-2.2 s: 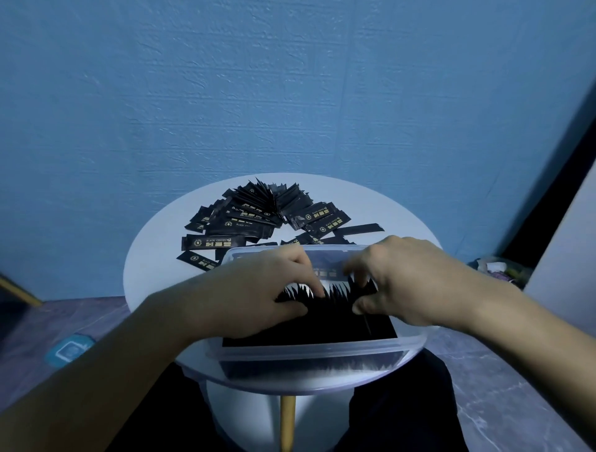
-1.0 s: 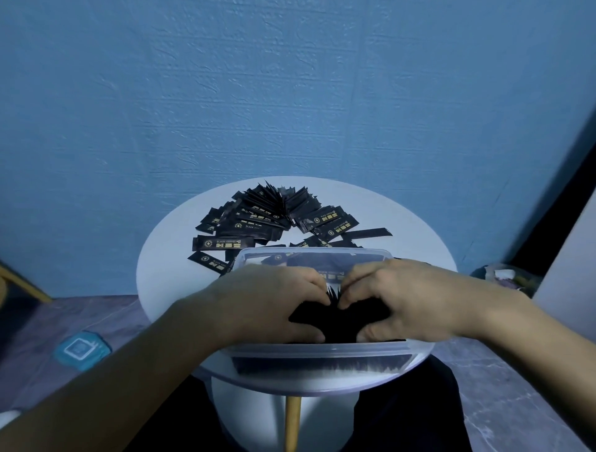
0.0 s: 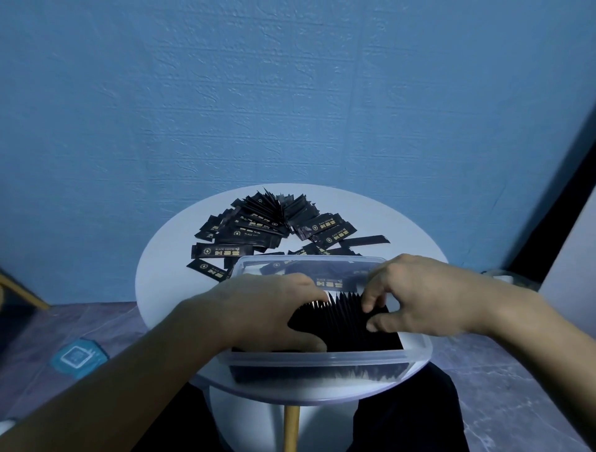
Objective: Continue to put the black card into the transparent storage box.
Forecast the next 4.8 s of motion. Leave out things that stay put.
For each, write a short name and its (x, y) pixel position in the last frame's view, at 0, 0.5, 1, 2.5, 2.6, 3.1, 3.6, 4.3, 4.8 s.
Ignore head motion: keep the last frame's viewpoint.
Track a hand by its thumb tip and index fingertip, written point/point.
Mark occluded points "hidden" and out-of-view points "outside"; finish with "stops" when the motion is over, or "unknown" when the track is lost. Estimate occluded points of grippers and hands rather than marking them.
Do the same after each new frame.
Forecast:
bunch of black card packets: hidden (307, 273) (318, 266) (312, 157) (316, 186) (326, 270) (332, 322) (328, 311) (320, 297)
left hand: (326, 340)/(332, 299) (300, 229)/(308, 229) (310, 280)/(338, 240) (321, 181)/(323, 152) (324, 217)/(326, 191) (321, 294)/(329, 284) (337, 321)/(340, 267) (320, 322)/(323, 299) (307, 309)/(306, 289)
right hand: (362, 326)/(362, 310) (335, 279)/(342, 277) (342, 278)/(344, 284) (340, 280)/(342, 286) (339, 280)/(341, 286) (350, 274)/(358, 281) (379, 264)/(354, 263) (362, 299)/(355, 301) (360, 295)/(345, 290)

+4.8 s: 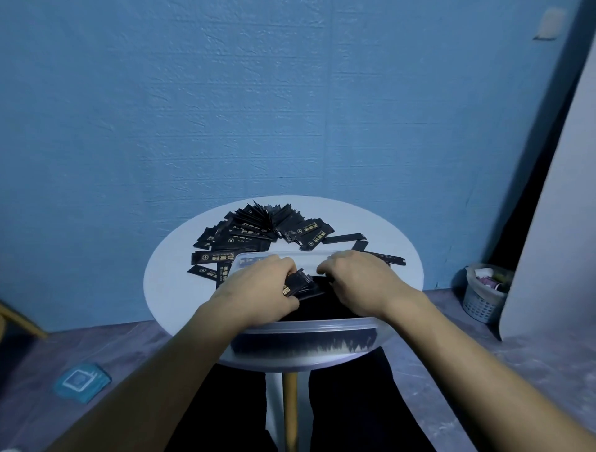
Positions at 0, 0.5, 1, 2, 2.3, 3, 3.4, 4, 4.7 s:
bunch of black card packets: (305, 286) (305, 288) (287, 299) (283, 296) (283, 296) (283, 296) (283, 296) (283, 296) hidden
black card packet: hidden hidden hidden (321, 263) (321, 261) (321, 257) (320, 254) (328, 252) (345, 275)
left hand: (294, 295)/(293, 279) (297, 298)/(285, 294) (310, 268)/(304, 256) (313, 263)/(309, 254) (321, 271)/(306, 254) (317, 278)/(315, 259) (314, 258)/(314, 250) (331, 268)/(321, 266) (303, 291)/(342, 302)
right hand: (338, 280)/(326, 279) (340, 282)/(332, 289) (339, 278)/(323, 283) (337, 273)/(327, 280) (333, 271)/(327, 280) (335, 271)/(328, 281) (339, 262)/(332, 271) (333, 243)/(337, 246) (347, 265)/(347, 255)

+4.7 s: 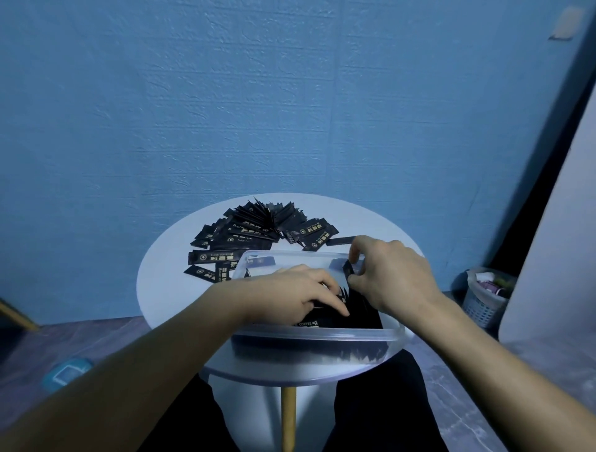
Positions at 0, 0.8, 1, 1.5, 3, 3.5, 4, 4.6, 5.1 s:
black card packet with gold print: hidden (320, 291) (329, 273) (357, 270) (346, 297) (347, 301) hidden hidden hidden
left hand: (307, 298)/(348, 311) (304, 289)/(319, 287) (319, 272)/(329, 263) (331, 298)/(339, 299) (315, 306)/(348, 314) (318, 309)/(349, 315) (317, 308)/(350, 314) (294, 331)/(306, 323) (301, 324)/(300, 307)
right hand: (354, 271)/(355, 260) (353, 314)/(354, 303) (342, 276)/(353, 281) (360, 252)/(367, 259) (350, 294)/(347, 289) (349, 289)/(351, 291) (342, 308)/(344, 298) (352, 329)/(353, 312) (340, 328)/(344, 316)

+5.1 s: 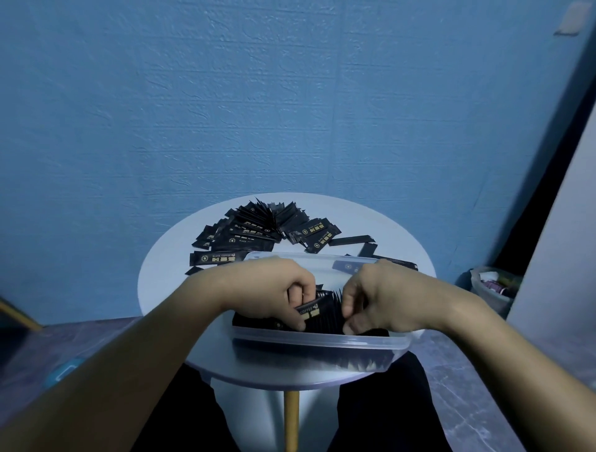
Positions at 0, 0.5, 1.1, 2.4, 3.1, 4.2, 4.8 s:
transparent plastic storage box: (318, 312) (318, 312) (314, 314) (325, 311) stops
black card packet with gold print: (312, 309) (287, 280) (279, 302) (266, 312) hidden hidden hidden
left hand: (303, 326)/(303, 309) (297, 292)/(281, 283) (259, 289)/(266, 275) (265, 274)/(274, 280) (274, 292)/(273, 285) (276, 287)/(270, 288) (266, 296)/(257, 297)
right hand: (344, 331)/(348, 318) (294, 272)/(303, 267) (283, 282)/(291, 293) (279, 301)/(285, 274) (269, 313)/(275, 289) (303, 284)/(291, 281) (298, 313)/(305, 294)

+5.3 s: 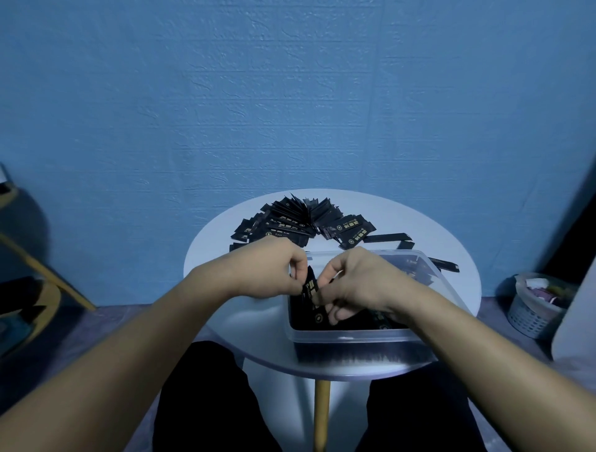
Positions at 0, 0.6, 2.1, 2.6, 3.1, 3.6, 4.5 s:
black card packet with gold print: hidden hidden (334, 282) (333, 281) (332, 281) (330, 280) (338, 269)
left hand: (295, 285)/(299, 284) (303, 282)/(310, 287) (305, 288)/(313, 281) (303, 286)/(317, 273) (310, 297)/(314, 287) (308, 301)/(312, 294) (306, 300)/(314, 280)
right hand: (318, 303)/(321, 295) (311, 320)/(304, 304) (358, 314)/(376, 308) (308, 303)/(314, 313) (316, 317)/(308, 309) (352, 273)/(343, 271) (359, 258)/(359, 264)

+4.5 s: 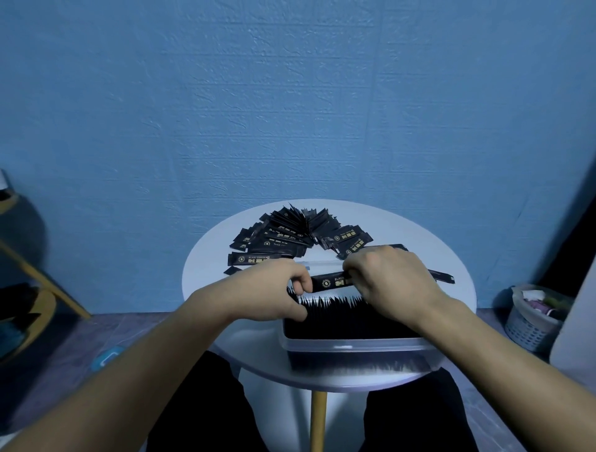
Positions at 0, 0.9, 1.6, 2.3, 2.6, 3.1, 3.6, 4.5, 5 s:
black card packet with gold print: (335, 280) (307, 300) hidden hidden hidden hidden hidden hidden hidden
loose handful of black card packets: hidden hidden (261, 265) (261, 265) (261, 265) (286, 251) (292, 247) (363, 245) (386, 310)
left hand: (303, 311)/(311, 291) (307, 297)/(315, 271) (311, 305)/(313, 283) (266, 253)/(279, 249) (275, 301)/(271, 249) (300, 271)/(290, 238) (298, 266)/(285, 251) (358, 252)/(352, 244) (392, 333)/(411, 299)
right hand: (355, 269)/(355, 275) (300, 334)/(314, 316) (302, 332)/(311, 319) (312, 299)/(319, 293) (319, 302)/(326, 299) (318, 302)/(323, 301) (317, 304)/(324, 304) (403, 279)/(400, 285) (415, 285)/(412, 295)

